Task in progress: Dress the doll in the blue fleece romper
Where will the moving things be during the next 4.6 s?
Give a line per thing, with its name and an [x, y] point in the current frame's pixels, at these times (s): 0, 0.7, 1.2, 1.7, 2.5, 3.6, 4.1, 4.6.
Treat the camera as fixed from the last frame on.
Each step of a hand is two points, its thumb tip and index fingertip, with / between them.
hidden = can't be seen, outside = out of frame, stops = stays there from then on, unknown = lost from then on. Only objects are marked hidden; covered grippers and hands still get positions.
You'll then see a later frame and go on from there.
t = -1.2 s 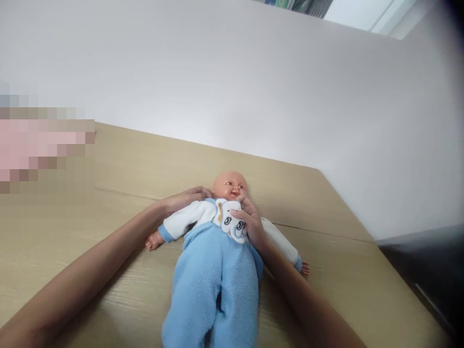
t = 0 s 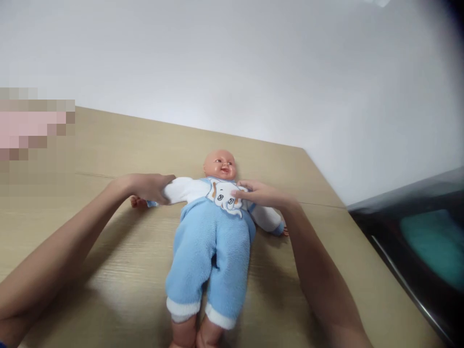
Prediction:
left hand: [172, 204]/[178, 191] [183, 185]/[184, 177] [247, 198]/[246, 197] [258, 211]/[262, 211] [247, 199]/[245, 199] [238, 187]/[237, 187] [231, 185]/[235, 184] [228, 186]/[237, 186]
right hand: [227, 195]/[229, 192] [264, 212]/[265, 200] [279, 225]/[284, 211] [248, 210]/[255, 205] [261, 205]/[258, 209] unknown

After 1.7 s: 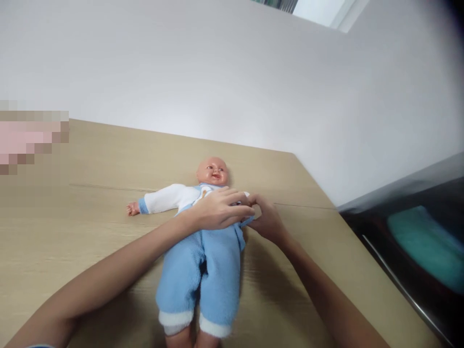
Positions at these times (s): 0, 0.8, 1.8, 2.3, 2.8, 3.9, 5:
left hand: [247, 214]/[252, 214] [238, 203]/[236, 203] [229, 192]/[228, 192] [222, 191]/[227, 189] [220, 192]/[228, 191] [219, 201]/[218, 196] [241, 206]/[240, 196]
right hand: [239, 214]/[246, 209] [251, 208]/[250, 212] unknown

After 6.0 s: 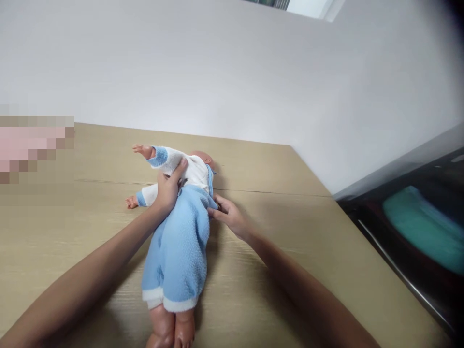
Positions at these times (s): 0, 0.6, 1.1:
right hand: [204, 210]/[204, 206] [202, 205]/[198, 201] [201, 199]/[207, 182]

